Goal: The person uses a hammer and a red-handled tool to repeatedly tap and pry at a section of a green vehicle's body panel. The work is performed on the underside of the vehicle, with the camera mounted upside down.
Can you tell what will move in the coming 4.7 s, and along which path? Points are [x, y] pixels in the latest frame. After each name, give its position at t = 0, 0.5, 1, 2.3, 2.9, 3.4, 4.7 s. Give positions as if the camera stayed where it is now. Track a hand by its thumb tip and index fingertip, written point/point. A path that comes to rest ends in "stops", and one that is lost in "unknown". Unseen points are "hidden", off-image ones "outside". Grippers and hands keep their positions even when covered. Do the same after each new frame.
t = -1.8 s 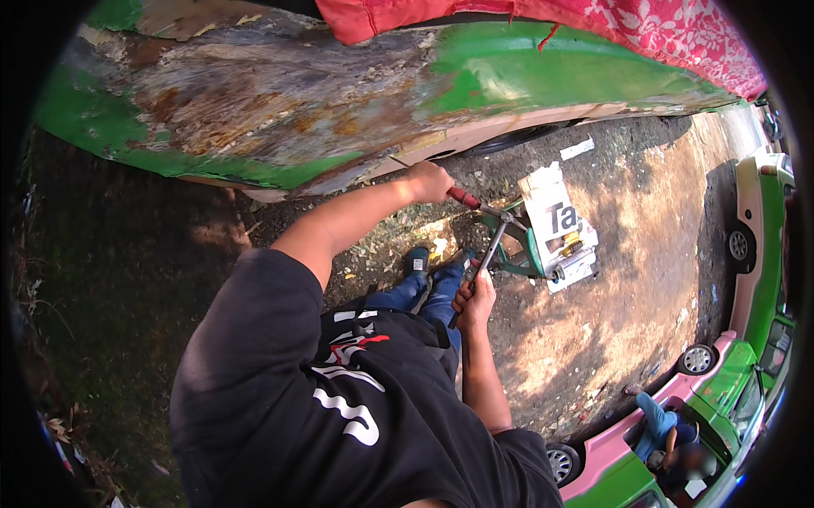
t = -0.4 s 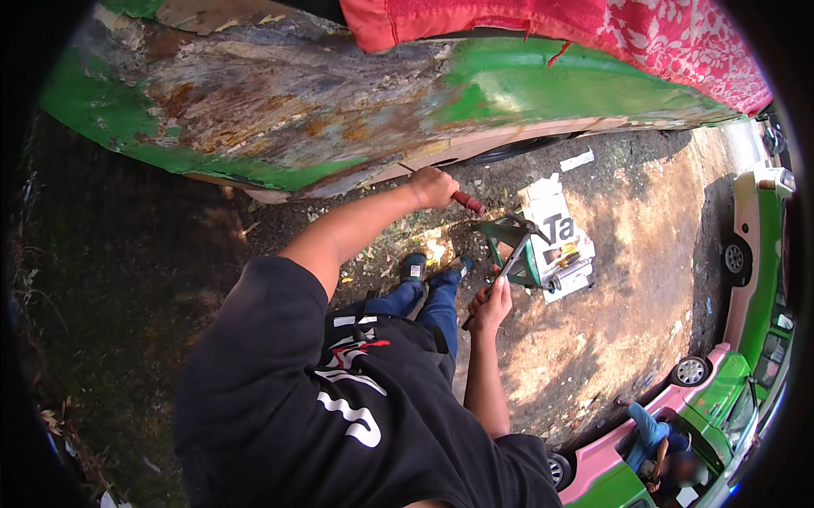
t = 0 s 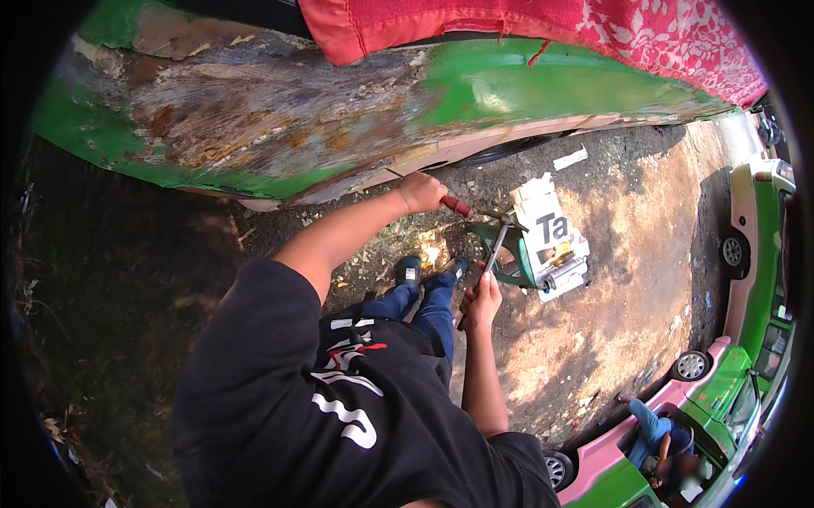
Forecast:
metal hammer with black grip: [495, 250] [495, 243] [507, 250] [493, 239] [500, 234] [510, 231] [488, 236]
red-handled screwdriver: [445, 199] [448, 193] [448, 192] [447, 184] stops
left hand: [439, 200]/[435, 198] [442, 196]/[438, 193] [445, 193]/[442, 191] [444, 185]/[442, 184] stops
right hand: [491, 274]/[482, 264] [494, 264]/[485, 255] [502, 270]/[493, 261] [492, 262]/[483, 252] [501, 253]/[491, 247] [499, 247]/[489, 239] [486, 257]/[476, 249]

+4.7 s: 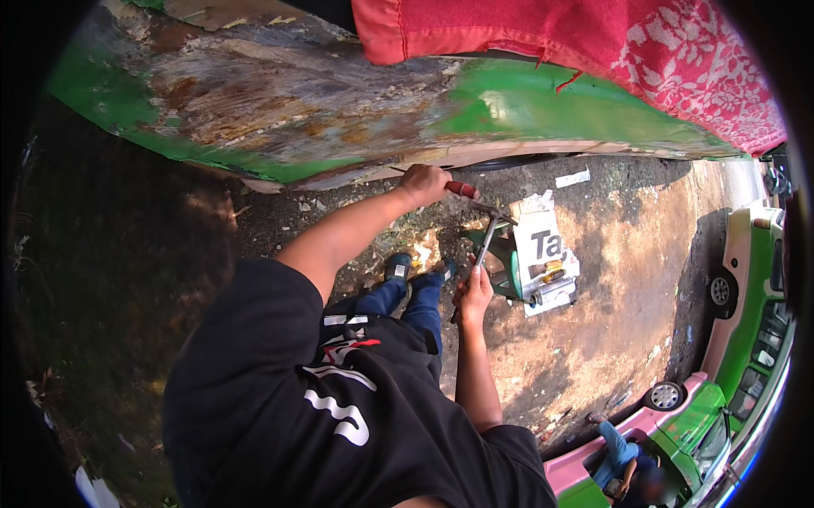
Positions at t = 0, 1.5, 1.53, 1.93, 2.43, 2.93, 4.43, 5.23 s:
metal hammer with black grip: [485, 245] [521, 258] [521, 258] [529, 223] [523, 218] [502, 212] [482, 217] [449, 230]
red-handled screwdriver: [450, 185] [428, 209] [426, 210] [406, 200] [396, 215] [395, 206] [392, 204] [391, 191]
left hand: [445, 188]/[443, 186] [426, 208]/[432, 203] [422, 211]/[429, 205] [400, 200]/[413, 188] [402, 211]/[404, 205] [401, 205]/[404, 198] [395, 210]/[395, 204] [395, 195]/[396, 191]
right hand: [480, 266]/[471, 257] [515, 278]/[505, 270] [516, 279]/[505, 270] [523, 248]/[514, 241] [525, 241]/[525, 250] [512, 236]/[512, 249] [493, 239]/[493, 239] [471, 248]/[471, 234]

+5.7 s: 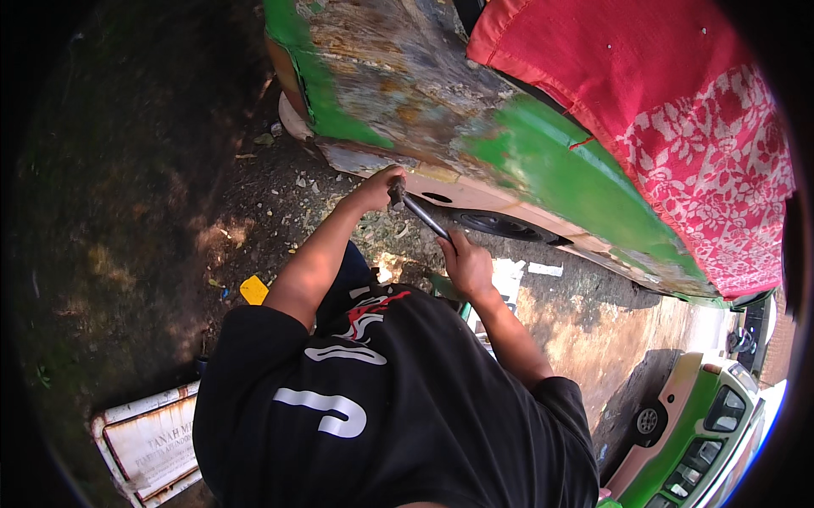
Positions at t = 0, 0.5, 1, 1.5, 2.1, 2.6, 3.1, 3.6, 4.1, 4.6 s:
metal hammer with black grip: [427, 220] [467, 228] [473, 234] [463, 236] [444, 234] [407, 237] [429, 238] [430, 234] [406, 239] [410, 216]
red-handled screwdriver: [394, 182] [381, 194] [382, 195] [381, 194] [383, 192] [384, 189] [384, 193] [383, 197] [382, 193] [387, 181]
left hand: [396, 190]/[400, 184] [391, 201]/[385, 194] [391, 200]/[386, 193] [387, 201]/[383, 193] [390, 198]/[386, 191] [398, 193]/[391, 190] [387, 197]/[385, 190] [392, 200]/[387, 194] [404, 188]/[391, 190] [409, 179]/[393, 183]
right hand: [440, 244]/[449, 234] [469, 250]/[473, 245] [474, 254]/[479, 252] [466, 255]/[471, 253] [452, 258]/[457, 242] [428, 261]/[424, 236] [440, 264]/[442, 239] [442, 261]/[443, 237] [425, 262]/[421, 237] [428, 245]/[426, 219]

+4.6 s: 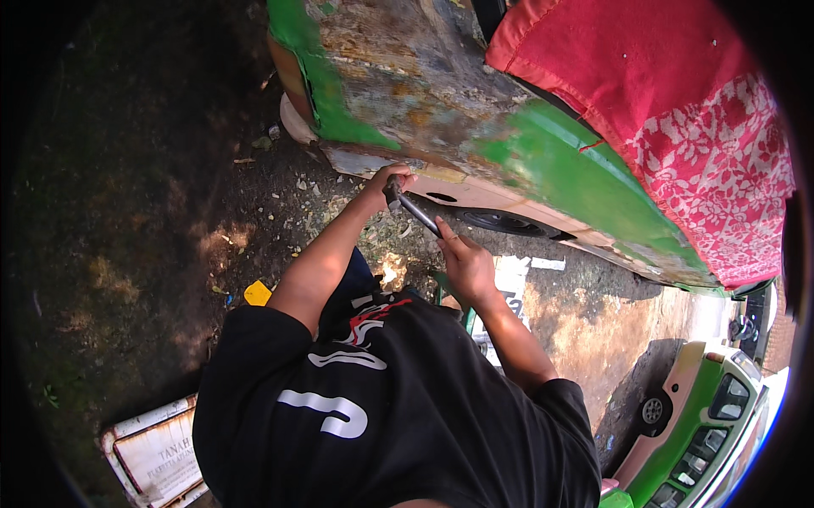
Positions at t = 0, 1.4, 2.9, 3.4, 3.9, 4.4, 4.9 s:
metal hammer with black grip: [422, 217] [484, 213] [509, 237] [507, 250] [505, 241] [483, 244] [495, 249]
red-handled screwdriver: [394, 182] [405, 210] [446, 202] [439, 194] [440, 201] [439, 193] [433, 201]
left hand: [417, 179]/[401, 184] [419, 211]/[404, 210] [441, 204]/[443, 196] [438, 198]/[433, 189] [436, 205]/[439, 198] [441, 196]/[440, 189] [430, 208]/[434, 201]
right hand: [441, 246]/[439, 220] [486, 245]/[492, 224] [507, 264]/[512, 249] [498, 278]/[502, 261] [500, 269]/[506, 251] [484, 268]/[489, 252] [493, 274]/[496, 260]

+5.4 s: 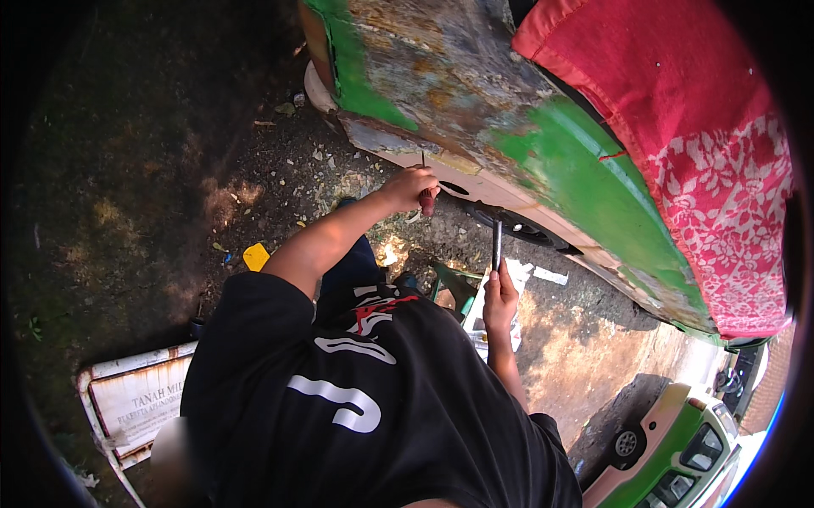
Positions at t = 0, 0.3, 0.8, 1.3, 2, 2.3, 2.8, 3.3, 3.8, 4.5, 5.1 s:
metal hammer with black grip: [496, 248] [492, 245] [469, 259] [467, 239] [467, 240] [467, 240] [450, 249] [440, 237] [450, 209] [497, 223] [492, 229]
red-handled screwdriver: [425, 194] [419, 193] [421, 188] [425, 186] [412, 189] [411, 188] [415, 182] [415, 173] [419, 159] [387, 163] [390, 170]
left hand: [436, 194]/[428, 193] [434, 192]/[419, 192] [436, 185]/[422, 186] [437, 185]/[424, 185] [428, 185]/[414, 186] [427, 185]/[413, 185] [431, 178]/[419, 179] [430, 173]/[417, 174] [435, 162]/[422, 166] [405, 158]/[406, 159] [407, 164]/[407, 164]
right hand: [492, 273]/[500, 257] [488, 272]/[493, 259] [468, 277]/[476, 254] [469, 263]/[476, 241] [469, 264]/[476, 245] [469, 265]/[475, 247] [456, 265]/[460, 240] [448, 254]/[449, 230] [456, 237]/[459, 212] [492, 252]/[495, 239] [488, 257]/[492, 247]

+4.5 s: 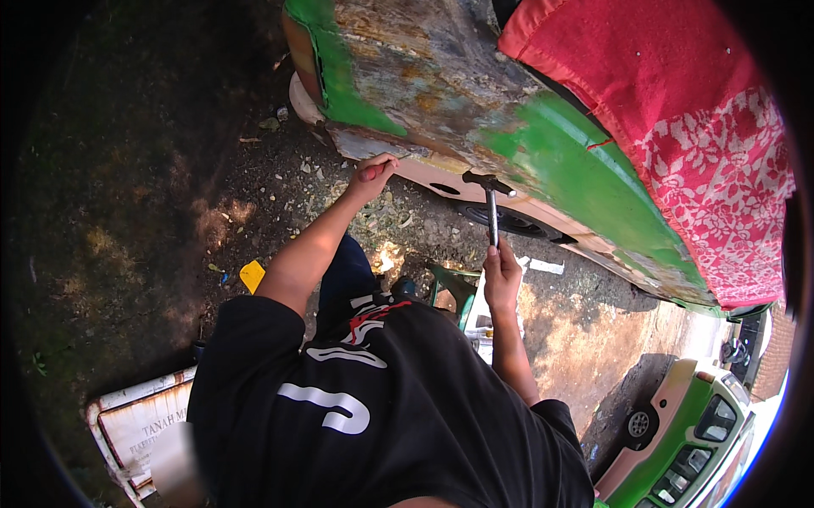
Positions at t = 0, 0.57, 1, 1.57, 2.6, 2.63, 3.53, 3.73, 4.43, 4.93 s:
metal hammer with black grip: [492, 220] [488, 226] [485, 227] [405, 221] [410, 228] [409, 226] [437, 229] [438, 229] [438, 228] [423, 233]
red-handled screwdriver: [378, 170] [381, 177] [378, 175] [380, 176] [386, 182] [386, 182] [390, 189] [390, 190] [384, 192] [381, 195]
left hand: [395, 163]/[397, 165] [398, 169]/[398, 170] [397, 167]/[395, 167] [402, 169]/[400, 169] [404, 176]/[402, 178] [403, 175]/[402, 177] [400, 184]/[400, 182] [399, 186]/[400, 184] [393, 185]/[393, 182] [388, 193]/[387, 190]
right hand: [490, 248]/[492, 235] [486, 254]/[489, 244] [484, 254]/[486, 243] [429, 248]/[424, 220] [430, 253]/[423, 228] [430, 250]/[424, 225] [448, 258]/[450, 234] [449, 258]/[451, 234] [446, 256]/[449, 232] [436, 259]/[435, 234]

